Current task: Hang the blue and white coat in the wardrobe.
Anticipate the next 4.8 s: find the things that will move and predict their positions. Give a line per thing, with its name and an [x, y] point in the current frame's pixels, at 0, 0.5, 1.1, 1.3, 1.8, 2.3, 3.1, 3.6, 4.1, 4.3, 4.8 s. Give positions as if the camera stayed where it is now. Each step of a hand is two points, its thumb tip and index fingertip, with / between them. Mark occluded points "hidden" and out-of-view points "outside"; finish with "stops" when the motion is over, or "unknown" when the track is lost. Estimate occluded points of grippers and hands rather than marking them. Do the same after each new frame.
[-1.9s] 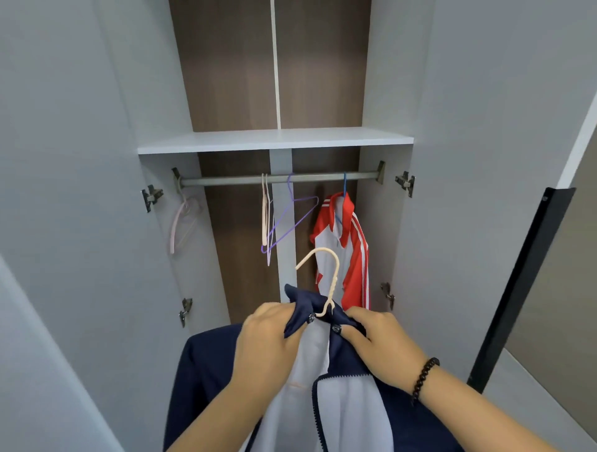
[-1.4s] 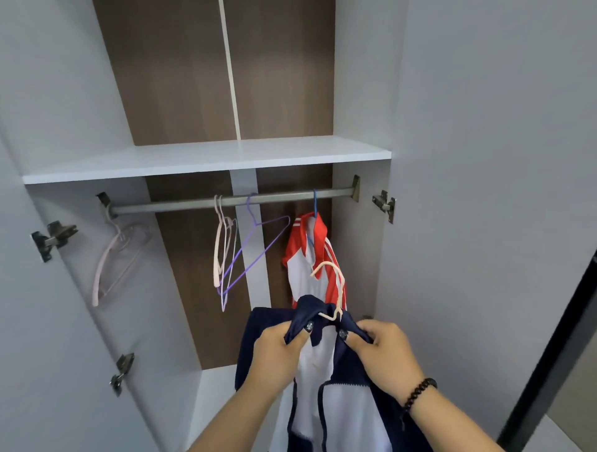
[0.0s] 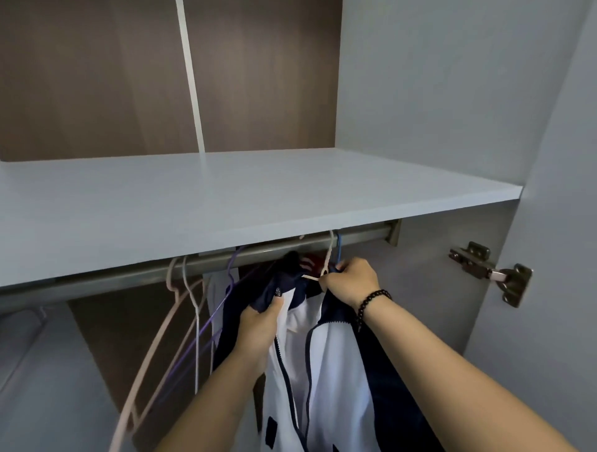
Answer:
navy and white jacket with hanger: [317, 368] [289, 372] [297, 394] [308, 397] [323, 400] [344, 442] outside outside outside outside outside
left hand: [281, 292]/[284, 292] [272, 338]/[266, 330] [261, 380]/[248, 390] [268, 375]/[262, 365] [292, 445]/[292, 428] outside outside outside unknown
right hand: [326, 281]/[336, 279] [300, 290]/[310, 285] [347, 343]/[349, 300] [349, 353]/[358, 317] [343, 378]/[362, 401] outside outside outside unknown

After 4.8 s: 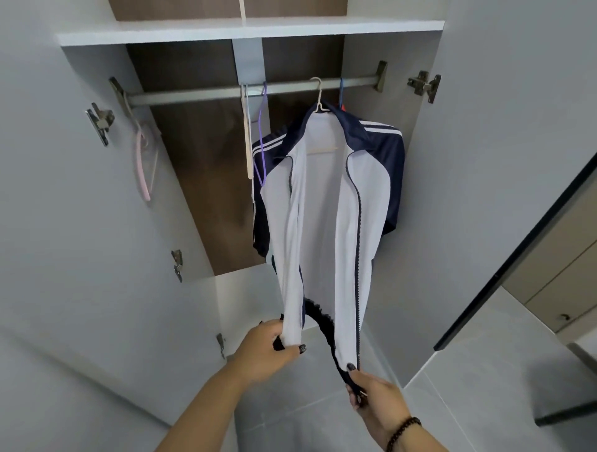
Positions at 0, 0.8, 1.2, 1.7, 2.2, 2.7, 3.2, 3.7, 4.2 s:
left hand: [303, 346]/[298, 335] [304, 332]/[287, 345] [310, 361]/[321, 376] [312, 360]/[307, 360] [318, 359]/[314, 349] [307, 357]/[296, 359] [317, 357]/[299, 366] [322, 349]/[309, 351] [316, 341]/[301, 344]
right hand: [344, 374]/[343, 382] [303, 371]/[311, 375] [312, 373]/[313, 381] [339, 382]/[336, 383] [334, 386]/[338, 370] [324, 382]/[328, 369] [332, 380]/[339, 367] [338, 375]/[352, 367] [331, 363]/[345, 358]

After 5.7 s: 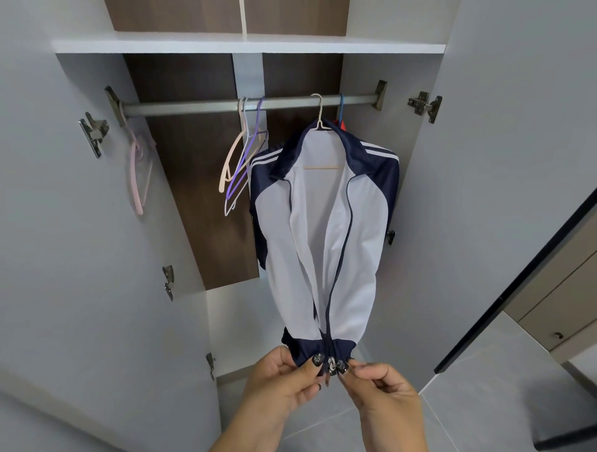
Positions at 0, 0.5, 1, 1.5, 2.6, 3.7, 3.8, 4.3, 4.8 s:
navy and white jacket with hanger: [322, 235] [324, 236] [323, 240] [326, 243] [327, 241] [314, 239] [313, 239] [303, 241] [315, 214]
left hand: [321, 367]/[303, 368] [316, 369]/[297, 371] [316, 358]/[302, 366] [321, 364]/[306, 372] [334, 386]/[314, 380] [306, 386]/[285, 394] [299, 380]/[278, 387] [260, 382]/[237, 391] [306, 288]/[298, 271]
right hand: [339, 381]/[350, 378] [344, 370]/[361, 372] [340, 393]/[358, 400] [345, 397]/[363, 406] [346, 394]/[362, 398] [329, 372]/[333, 349] [323, 359]/[327, 340] [325, 276]/[323, 266] [315, 273]/[309, 263]

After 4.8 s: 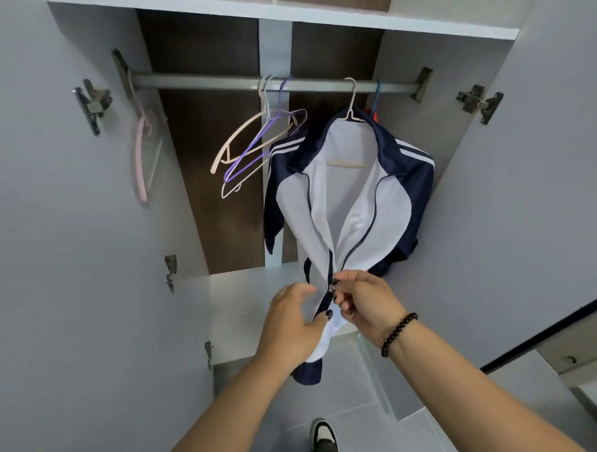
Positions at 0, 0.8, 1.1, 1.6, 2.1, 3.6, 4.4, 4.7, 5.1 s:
navy and white jacket with hanger: [343, 224] [374, 190] [383, 183] [380, 185] [375, 166] [352, 192] [355, 180] [353, 188] [348, 155]
left hand: [324, 308]/[316, 286] [344, 254]/[336, 249] [364, 227]/[361, 233] [352, 232]/[349, 234] [362, 192]/[354, 196] [315, 241]/[311, 239] [324, 233]/[314, 236] [317, 231]/[319, 234] [342, 187]/[343, 183]
right hand: [337, 292]/[331, 280] [363, 217]/[359, 208] [372, 206]/[369, 197] [380, 184]/[378, 175] [370, 173]/[366, 165] [326, 245]/[322, 246] [338, 181]/[334, 179] [341, 192]/[334, 192] [373, 138]/[369, 128]

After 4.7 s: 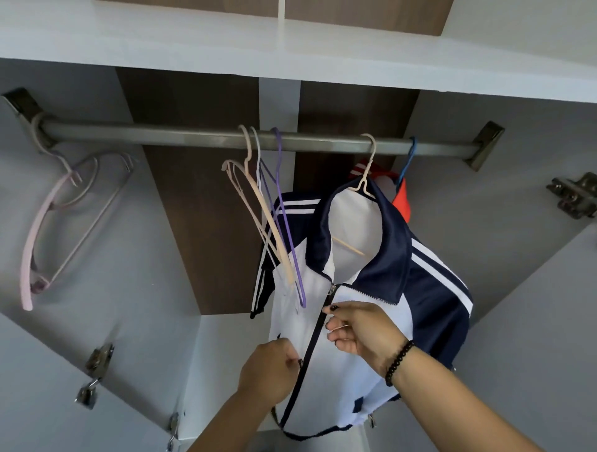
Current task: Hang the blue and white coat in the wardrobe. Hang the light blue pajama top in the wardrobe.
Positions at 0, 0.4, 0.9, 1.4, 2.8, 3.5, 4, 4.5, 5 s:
navy and white jacket with hanger: [354, 303] [346, 274] [336, 292] [365, 313] [370, 292] [370, 303] stops
red and white jacket with hanger: [399, 198] [399, 198] [389, 297] [423, 303] [424, 319] stops
left hand: [294, 356]/[297, 362] [337, 302]/[341, 294] [379, 238]/[346, 192] [409, 238]/[406, 187] [424, 400]/[427, 354] outside outside unknown
right hand: [332, 314]/[322, 313] [395, 234]/[390, 216] [393, 243]/[406, 226] [444, 241]/[439, 247] [469, 418]/[461, 383] outside unknown

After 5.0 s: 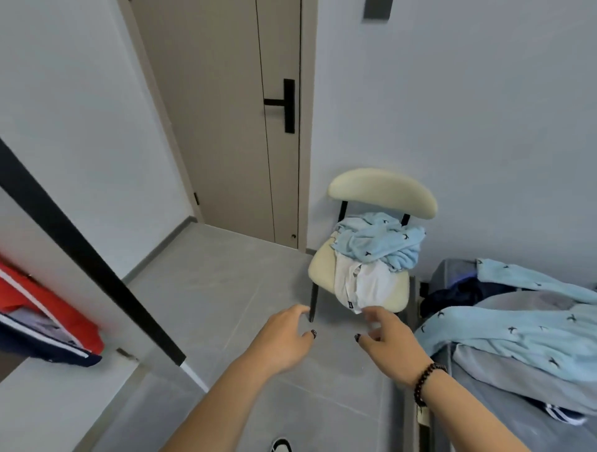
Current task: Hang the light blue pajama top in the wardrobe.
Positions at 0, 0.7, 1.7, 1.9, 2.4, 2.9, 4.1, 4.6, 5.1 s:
light blue fleece pajama top: [378, 240] [378, 240] [381, 236] [380, 240] [387, 223] [396, 163] [319, 137] [291, 185] [263, 214]
left hand: [312, 327]/[308, 301] [349, 229]/[349, 221] [384, 216]/[378, 214] [379, 217]/[373, 215] [386, 197]/[384, 192] [402, 128]/[369, 108] [342, 25]/[326, 23] [257, 124]/[248, 129] [290, 214]/[284, 212]
right hand: [355, 335]/[359, 309] [379, 240]/[385, 232] [397, 230]/[407, 241] [396, 232]/[403, 247] [404, 195]/[409, 191] [416, 105]/[417, 106] [354, 87]/[347, 70] [335, 96]/[336, 96] [308, 180]/[308, 180]

